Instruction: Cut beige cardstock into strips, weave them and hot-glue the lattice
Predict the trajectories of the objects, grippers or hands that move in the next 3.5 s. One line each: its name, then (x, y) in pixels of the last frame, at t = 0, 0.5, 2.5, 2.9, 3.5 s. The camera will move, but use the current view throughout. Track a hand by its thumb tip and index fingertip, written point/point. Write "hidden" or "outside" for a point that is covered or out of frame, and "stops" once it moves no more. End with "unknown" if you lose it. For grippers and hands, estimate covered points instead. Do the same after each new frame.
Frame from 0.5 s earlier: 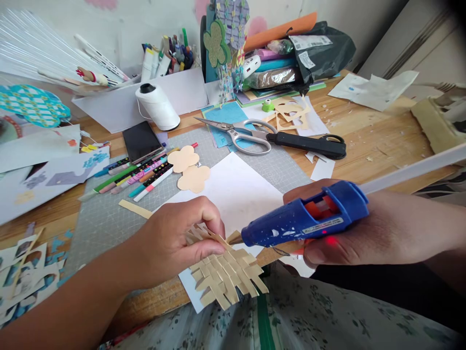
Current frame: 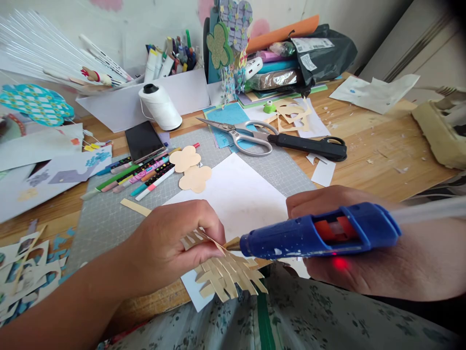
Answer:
blue hot glue gun: (324, 234) hidden hidden hidden (347, 234)
woven beige cardstock lattice: (224, 266) (217, 264) (216, 241) (213, 241) (207, 237)
left hand: (220, 242)/(215, 246) (205, 239)/(212, 251) (201, 222)/(200, 226) (207, 220)/(203, 226) (203, 218)/(203, 224)

